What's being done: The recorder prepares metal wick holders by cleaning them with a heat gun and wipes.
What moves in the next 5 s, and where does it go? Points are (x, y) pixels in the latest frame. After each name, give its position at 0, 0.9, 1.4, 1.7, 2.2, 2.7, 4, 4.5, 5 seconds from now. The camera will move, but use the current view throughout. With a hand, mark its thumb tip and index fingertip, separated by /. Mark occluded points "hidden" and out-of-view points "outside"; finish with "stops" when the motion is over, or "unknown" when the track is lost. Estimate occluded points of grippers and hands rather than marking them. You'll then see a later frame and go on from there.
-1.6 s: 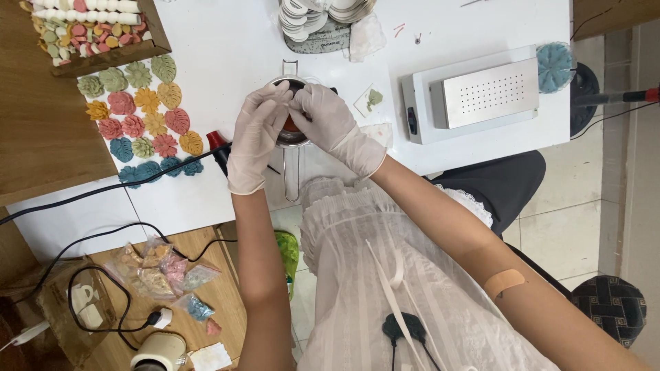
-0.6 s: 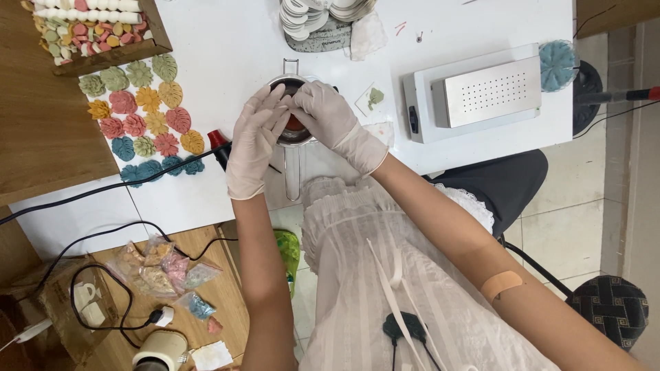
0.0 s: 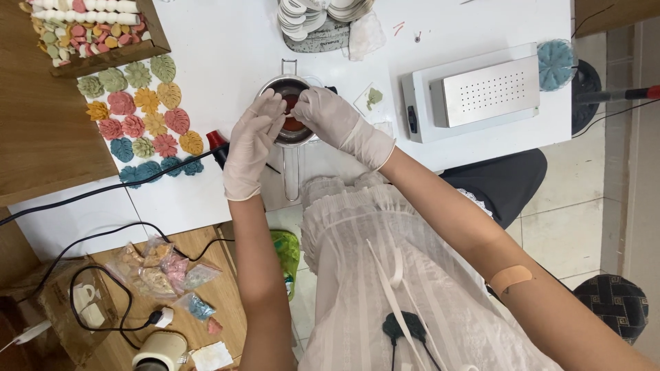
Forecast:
left hand: (266, 119)/(271, 92) (269, 109)/(274, 95) (275, 108)/(277, 96) (263, 109)/(266, 88) (268, 111)/(274, 93) (268, 112)/(275, 96) (269, 96)/(283, 85) (267, 93)/(285, 81) (269, 93)/(281, 75)
right hand: (297, 119)/(298, 114) (293, 119)/(299, 118) (295, 114)/(297, 112) (295, 111)/(298, 106) (294, 109)/(294, 101) (292, 117)/(294, 112) (298, 109)/(289, 98) (290, 101)/(292, 95) (288, 104)/(288, 94)

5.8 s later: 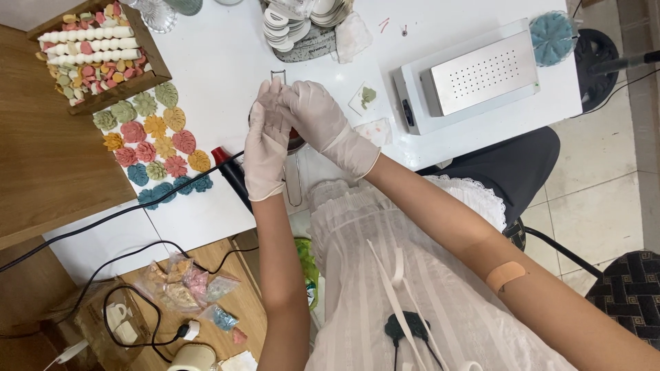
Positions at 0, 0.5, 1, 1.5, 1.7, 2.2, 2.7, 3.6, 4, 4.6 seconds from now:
short white wick piece: hidden hidden hidden (286, 109) (286, 115) (288, 118) (290, 117) (302, 110) hidden hidden
left hand: (255, 103)/(268, 83) (264, 94)/(275, 76) (266, 89)/(276, 68) (277, 109)/(265, 99) (291, 122)/(281, 114) (298, 126)/(287, 120) (287, 125)/(282, 122) (275, 106)/(275, 125) (244, 117)/(287, 118) (245, 125)/(272, 113)
right hand: (278, 106)/(284, 100) (290, 113)/(288, 106) (291, 109)/(296, 105) (296, 110)/(293, 102) (295, 119)/(289, 111) (300, 121)/(297, 115) (298, 118)/(296, 114) (309, 108)/(309, 104) (292, 122)/(295, 117) (335, 94)/(334, 80)

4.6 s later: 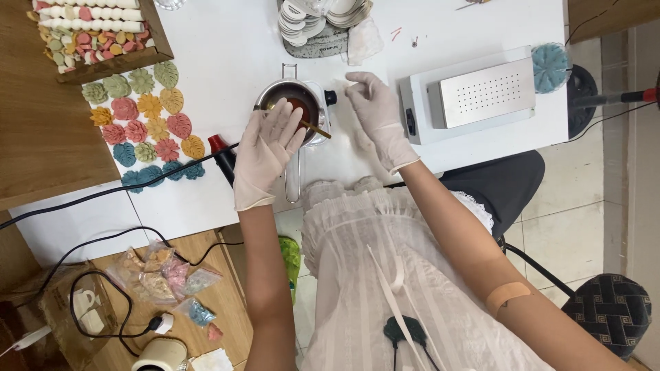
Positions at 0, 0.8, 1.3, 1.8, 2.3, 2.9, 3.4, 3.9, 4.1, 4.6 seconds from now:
clear triangular mold: hidden hidden hidden hidden (518, 86) (511, 102) stops
left hand: (254, 112)/(282, 103) (280, 160)/(283, 140) (342, 160)/(336, 143) (461, 132)/(439, 119) (384, 159)/(376, 150) (364, 116)/(352, 110) (361, 109)/(355, 105) (358, 108)/(355, 105) (359, 108)/(358, 110) (373, 135)/(369, 133)
right hand: (345, 91)/(345, 78) (369, 109)/(370, 110) (371, 125)/(369, 110) (466, 160)/(466, 126) (496, 100)/(500, 62) (489, 149)/(502, 129) (486, 154)/(491, 137) (477, 158)/(480, 140) (476, 158)/(478, 139) (472, 159)/(473, 140)

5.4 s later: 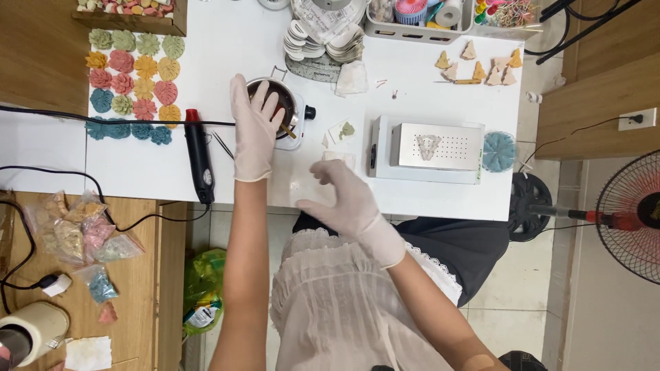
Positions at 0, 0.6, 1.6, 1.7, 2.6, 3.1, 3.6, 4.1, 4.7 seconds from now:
black heat gun with red nozzle: (199, 157) (199, 157) (199, 157) (199, 157) (191, 176) (151, 267) hidden hidden (362, 129)
white tissue wipe: (352, 78) (352, 78) (352, 78) (352, 78) (352, 78) (352, 78) (346, 78) (371, 117) (478, 147)
left hand: (234, 85)/(238, 75) (204, 84)/(233, 57) (484, 198)/(480, 184) (429, 226)/(419, 221) (178, 204)/(190, 197) (91, 288)/(115, 264) unknown
right hand: (301, 203)/(314, 168) (281, 218)/(282, 217) (552, 141)/(520, 83) (597, 133)/(562, 65) (440, 189)/(473, 150) (368, 121)/(371, 109) (346, 83)/(367, 74) (376, 122)/(383, 113) (463, 152)/(478, 136)

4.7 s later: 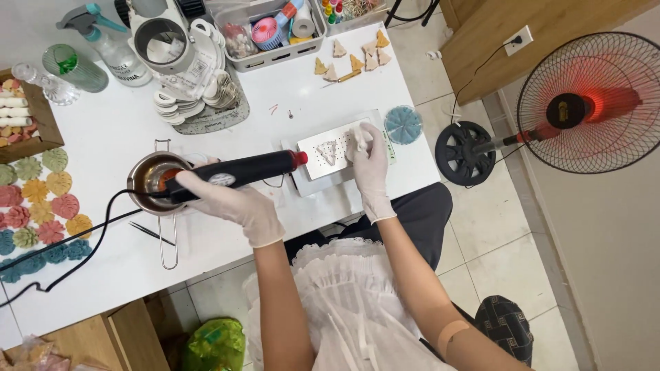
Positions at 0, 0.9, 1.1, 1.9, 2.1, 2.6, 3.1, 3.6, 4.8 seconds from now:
black heat gun with red nozzle: (237, 172) (244, 163) (246, 164) (244, 164) (245, 164) (248, 165) (248, 167) (251, 168) (257, 171)
white tissue wipe: (358, 139) (339, 149) (339, 152) (339, 155) stops
left hand: (177, 176)/(188, 171) (194, 176)/(215, 165) (199, 173)/(215, 165) (199, 173)/(216, 165) (200, 174)/(215, 165) (201, 178)/(211, 166) (201, 179)/(214, 167) stops
right hand: (354, 147)/(359, 128) (349, 142)/(338, 135) (339, 146)/(331, 141) (337, 154)/(338, 142) (337, 154)/(338, 142) (337, 155)/(339, 142) stops

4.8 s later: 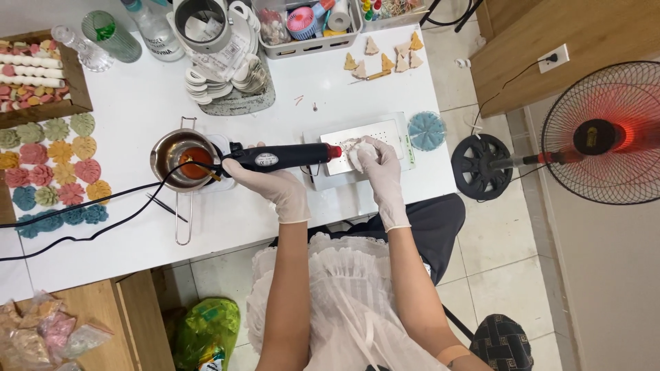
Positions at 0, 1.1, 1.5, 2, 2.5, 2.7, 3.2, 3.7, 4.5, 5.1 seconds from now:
black heat gun with red nozzle: (278, 158) (282, 159) (283, 159) (282, 159) (281, 159) (281, 157) (284, 156) (290, 154) stops
left hand: (224, 163)/(238, 150) (226, 167)/(234, 149) (227, 166)/(234, 149) (227, 167)/(235, 149) (224, 166)/(238, 149) (224, 166)/(236, 149) (231, 162)/(238, 147) (235, 159)/(248, 144) stops

